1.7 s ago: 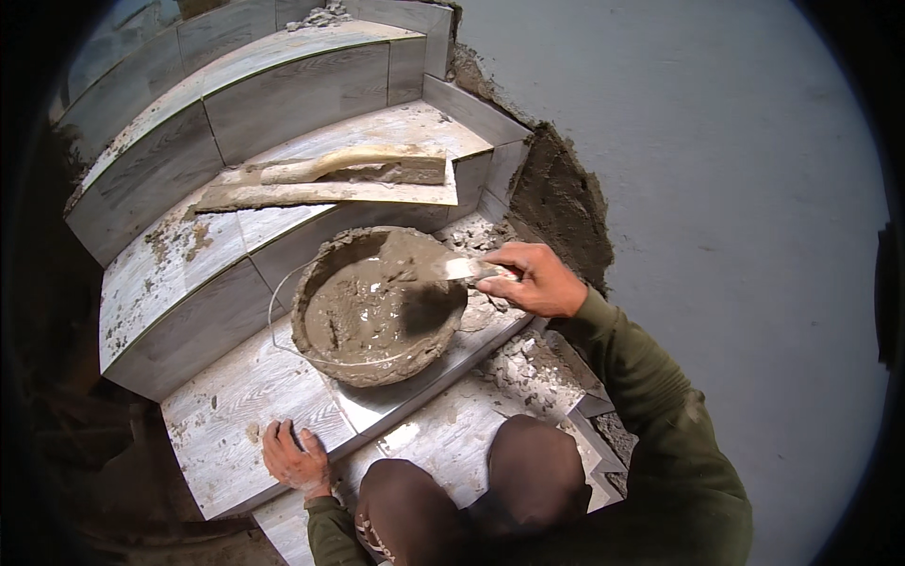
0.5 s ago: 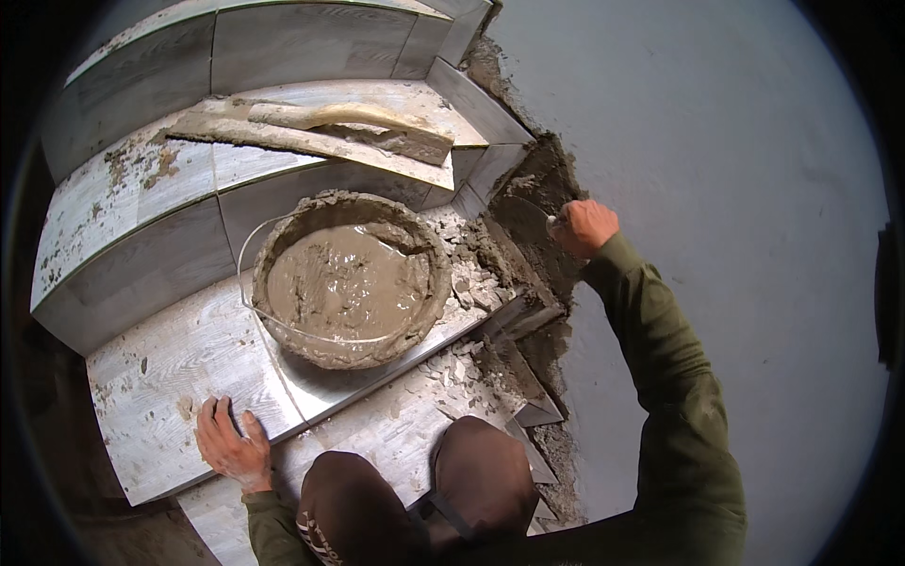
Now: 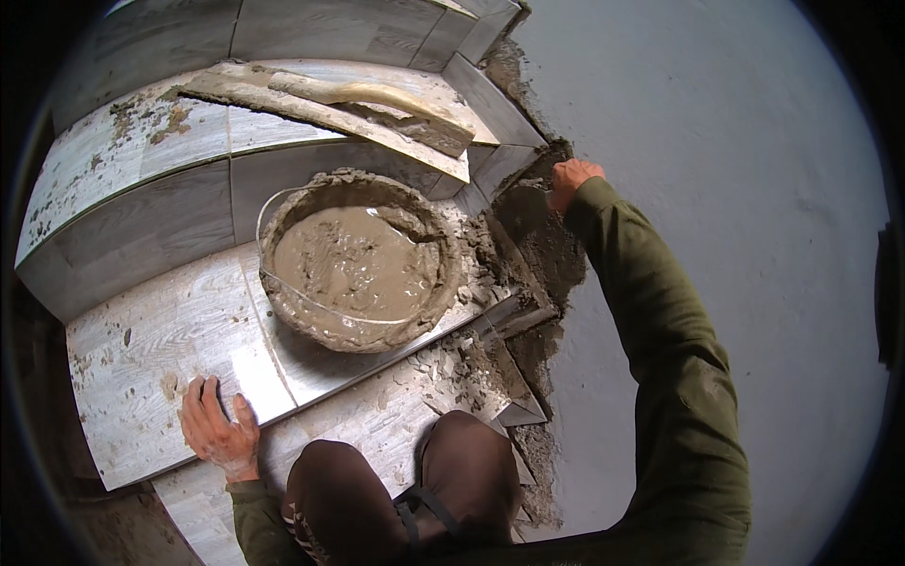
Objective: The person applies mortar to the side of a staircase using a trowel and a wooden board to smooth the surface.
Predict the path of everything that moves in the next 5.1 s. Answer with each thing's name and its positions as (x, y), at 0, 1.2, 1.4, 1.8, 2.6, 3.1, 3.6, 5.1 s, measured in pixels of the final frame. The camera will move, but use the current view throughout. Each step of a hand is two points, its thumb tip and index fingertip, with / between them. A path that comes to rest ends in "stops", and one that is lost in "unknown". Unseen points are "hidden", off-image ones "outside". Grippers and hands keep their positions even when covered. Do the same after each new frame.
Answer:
metal mortar trowel: (539, 191) (532, 197) (541, 195) (580, 178) (522, 207) (389, 251) (382, 264) (555, 235)
right hand: (565, 193)/(563, 189) (548, 197)/(559, 193) (561, 198)/(572, 197) (606, 186)/(622, 186) (557, 233)/(558, 224) (429, 243)/(424, 231) (419, 265)/(412, 240) (564, 263)/(570, 267)

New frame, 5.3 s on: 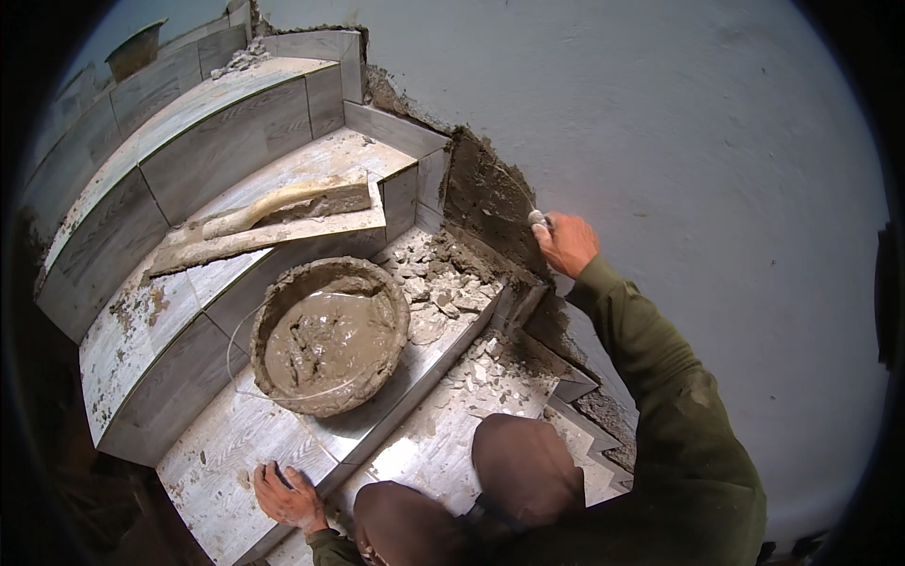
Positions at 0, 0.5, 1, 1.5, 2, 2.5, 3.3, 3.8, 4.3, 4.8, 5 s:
metal mortar trowel: (522, 204) (524, 244) (504, 180) (494, 189) (473, 201) (353, 291) (349, 327) (416, 278) (483, 242) (467, 260) (467, 262)
right hand: (539, 228)/(549, 231) (548, 267)/(558, 264) (527, 174)/(545, 173) (517, 208)/(535, 204) (483, 232)/(495, 223) (392, 275)/(386, 263) (381, 320)/(374, 294) (468, 289)/(465, 275) (500, 257)/(518, 263) (478, 278)/(491, 275) (476, 278)/(487, 276)

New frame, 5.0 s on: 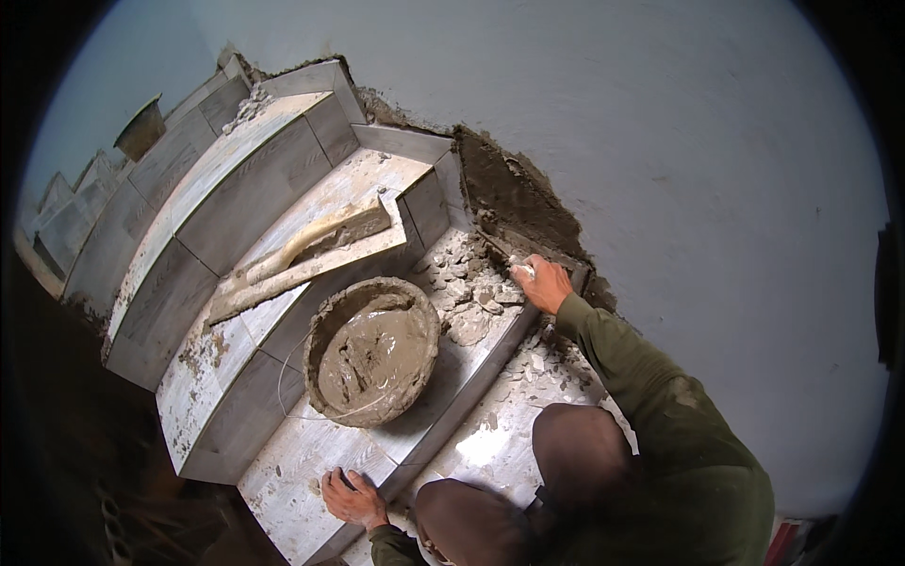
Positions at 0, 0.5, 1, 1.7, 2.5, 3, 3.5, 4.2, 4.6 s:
metal mortar trowel: (506, 255) (499, 212) (520, 236) (485, 194) (477, 172) (478, 175) (490, 242) (525, 240) (562, 257)
right hand: (517, 269)/(530, 265) (512, 226)/(526, 231) (531, 248)/(547, 248) (506, 192)/(505, 166) (479, 161)/(478, 133) (491, 165)/(496, 144) (503, 260)/(508, 248) (539, 272)/(544, 255) (571, 294)/(573, 272)

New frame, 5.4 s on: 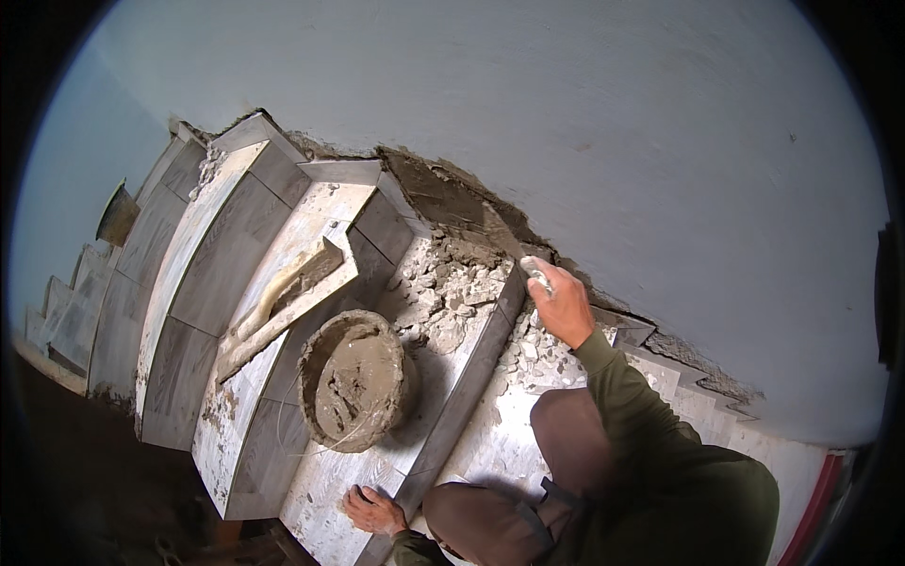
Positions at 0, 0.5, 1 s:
metal mortar trowel: (512, 245) (481, 219) (436, 209)
right hand: (532, 279)/(533, 255) (500, 253)/(500, 233) (462, 239)/(462, 218)

